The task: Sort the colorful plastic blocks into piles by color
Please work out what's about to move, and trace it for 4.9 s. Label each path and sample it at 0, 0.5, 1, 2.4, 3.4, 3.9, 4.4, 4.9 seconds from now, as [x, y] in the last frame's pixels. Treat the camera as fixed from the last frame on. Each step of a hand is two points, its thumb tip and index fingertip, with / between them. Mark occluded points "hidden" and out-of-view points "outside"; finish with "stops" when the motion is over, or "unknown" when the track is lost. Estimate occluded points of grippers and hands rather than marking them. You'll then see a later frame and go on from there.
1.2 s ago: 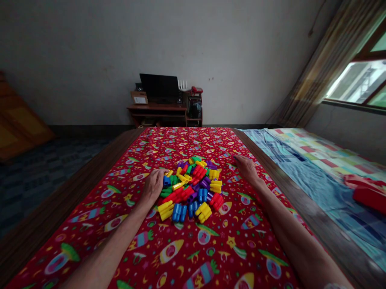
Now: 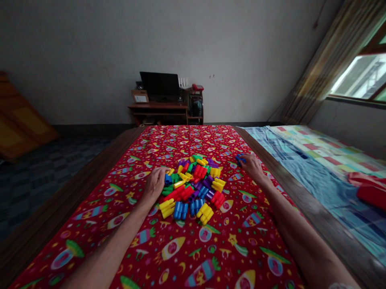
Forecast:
blue plastic block: [203, 193] [199, 193] [213, 168] hidden hidden hidden hidden hidden
blue plastic block: [196, 207] [196, 207] [196, 207] [222, 158] hidden hidden hidden hidden
blue plastic block: [181, 210] [181, 210] [181, 210] [181, 210] [190, 187] [239, 157] hidden hidden
blue plastic block: [168, 180] [168, 180] [168, 180] [168, 180] [168, 180] [168, 180] [168, 170] hidden
left hand: [163, 169]/[169, 172] [163, 169]/[170, 172] [163, 170]/[169, 172] [163, 170]/[170, 172] [163, 170]/[169, 172] [166, 170]/[168, 169] [176, 172]/[172, 165] [188, 175]/[190, 166]
right hand: [241, 159]/[238, 159] [202, 195]/[199, 193] [215, 168]/[214, 169] [218, 163]/[215, 154] [190, 193]/[183, 187] [242, 160]/[238, 154] [205, 176]/[198, 171] [223, 157]/[217, 155]

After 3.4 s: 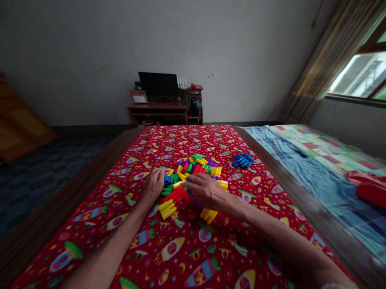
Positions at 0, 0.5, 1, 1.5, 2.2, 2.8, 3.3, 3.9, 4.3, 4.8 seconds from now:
blue plastic block: [189, 187] [238, 157] hidden hidden hidden hidden hidden hidden hidden hidden
blue plastic block: [167, 181] [167, 181] [167, 170] hidden hidden hidden hidden hidden hidden hidden
left hand: [162, 170]/[168, 172] [165, 171]/[168, 169] [175, 172]/[171, 165] [187, 175]/[189, 166] [217, 216]/[229, 209] [216, 218]/[230, 210] [214, 212]/[224, 205] [174, 169]/[175, 164] [162, 173]/[166, 172] [162, 173]/[165, 173]
right hand: [189, 193]/[182, 187] [241, 159]/[237, 153] [204, 176]/[197, 171] [222, 157]/[216, 155] [235, 158]/[237, 149] [235, 157]/[236, 151] [230, 154]/[230, 148] [204, 167]/[200, 165] [194, 179]/[192, 173] [222, 163]/[220, 163]

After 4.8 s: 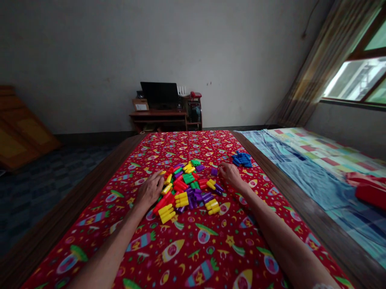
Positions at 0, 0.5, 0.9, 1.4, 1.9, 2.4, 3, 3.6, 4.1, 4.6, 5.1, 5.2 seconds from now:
purple plastic block: [214, 171] [217, 162] [218, 163] hidden hidden hidden hidden hidden hidden hidden hidden hidden
purple plastic block: [200, 168] [200, 168] [198, 168] [213, 160] [215, 161] hidden hidden hidden hidden hidden hidden hidden
purple plastic block: [218, 189] [218, 189] [218, 189] [218, 189] [210, 176] [202, 173] hidden hidden hidden hidden hidden hidden
purple plastic block: [207, 197] [207, 197] [207, 197] [207, 197] [207, 197] [207, 197] [206, 200] [219, 165] hidden hidden hidden hidden
purple plastic block: hidden hidden hidden hidden hidden hidden [197, 195] [197, 195] [201, 182] hidden hidden hidden
purple plastic block: hidden hidden hidden hidden hidden hidden hidden [193, 201] [193, 201] [193, 201] [197, 186] [205, 171]
left hand: [163, 178]/[166, 178] [162, 178]/[166, 176] [162, 178]/[166, 178] [163, 178]/[166, 181] [161, 177]/[164, 171] [181, 182]/[183, 176] [165, 178]/[172, 174] stops
right hand: [220, 167]/[218, 167] [216, 164]/[215, 158] [198, 172]/[196, 167] [211, 161]/[211, 162] [212, 180]/[210, 181] [204, 174]/[200, 174] [207, 204]/[207, 199] [216, 167]/[215, 165] [201, 184]/[197, 185] [208, 172]/[207, 175] [200, 186]/[195, 190] [207, 173]/[202, 174]

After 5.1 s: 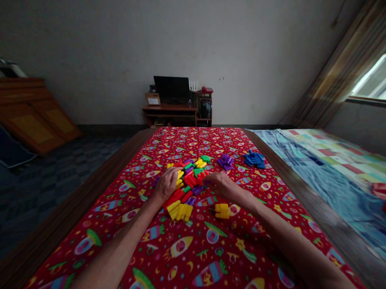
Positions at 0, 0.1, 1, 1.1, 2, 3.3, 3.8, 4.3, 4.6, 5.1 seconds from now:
purple plastic block: [207, 183] [215, 169] hidden hidden hidden hidden hidden hidden hidden hidden
purple plastic block: [197, 190] [197, 190] [197, 188] [201, 182] hidden hidden hidden hidden hidden hidden
purple plastic block: [189, 171] [189, 171] [189, 171] [189, 171] [189, 171] [185, 169] [210, 152] hidden hidden hidden
purple plastic block: hidden hidden hidden hidden hidden hidden [185, 163] [191, 161] [195, 160] [202, 159]
left hand: [175, 172]/[183, 170] [175, 172]/[183, 170] [175, 171]/[183, 170] [175, 172]/[183, 170] [175, 171]/[184, 170] [172, 171]/[176, 164] [162, 168]/[168, 162] [189, 159]/[189, 159] [191, 162]/[191, 161] [199, 155]/[198, 158]
right hand: [210, 184]/[204, 187] [217, 171]/[212, 172] [200, 189]/[200, 190] [207, 180]/[205, 182] [189, 209]/[182, 207] [190, 174]/[182, 169] [213, 155]/[212, 156] [233, 155]/[230, 158] [229, 148]/[226, 152] [200, 158]/[196, 154]

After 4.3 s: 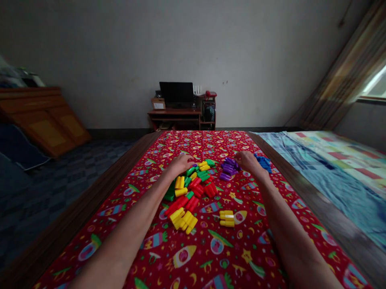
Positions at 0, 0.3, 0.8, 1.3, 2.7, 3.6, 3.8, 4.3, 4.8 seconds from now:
purple plastic block: [195, 166] [199, 165] [206, 163] hidden hidden hidden hidden hidden hidden
purple plastic block: hidden hidden hidden hidden [162, 186] [181, 174] [185, 171] [234, 162] hidden
left hand: [193, 163]/[194, 163] [195, 166]/[195, 165] [203, 159]/[203, 163] [195, 165]/[193, 166] [177, 157]/[182, 159] unknown
right hand: [238, 159]/[235, 162] [234, 152]/[231, 156] [205, 162]/[201, 159] [223, 161]/[219, 161] [202, 170]/[199, 165] [189, 179]/[185, 177] [189, 175]/[186, 174] [235, 155]/[234, 161] [225, 163]/[230, 153]

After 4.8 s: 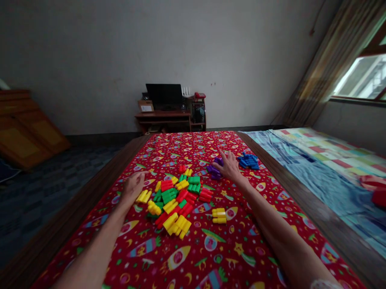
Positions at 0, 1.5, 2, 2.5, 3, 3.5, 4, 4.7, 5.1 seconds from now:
yellow plastic block: [219, 215] [219, 215] [219, 215] [219, 215] [219, 215] [219, 215] [219, 215] [219, 215] [230, 189]
yellow plastic block: [188, 173] [188, 173] [214, 168] [260, 176] [261, 178] hidden hidden hidden hidden
yellow plastic block: hidden hidden [196, 178] [196, 178] [195, 179] [252, 171] [254, 173] [259, 177] [259, 177]
left hand: [144, 174]/[148, 173] [156, 173]/[161, 169] [182, 183]/[186, 178] [193, 182]/[196, 181] [180, 192]/[185, 188] [176, 196]/[180, 195] [150, 188]/[159, 185] stops
right hand: [216, 163]/[220, 152] [189, 170]/[187, 166] [217, 170]/[213, 168] [260, 176]/[257, 173] [196, 183]/[193, 177] [251, 172]/[249, 169] [238, 172]/[237, 176] [221, 203]/[224, 201] [231, 199]/[229, 190]

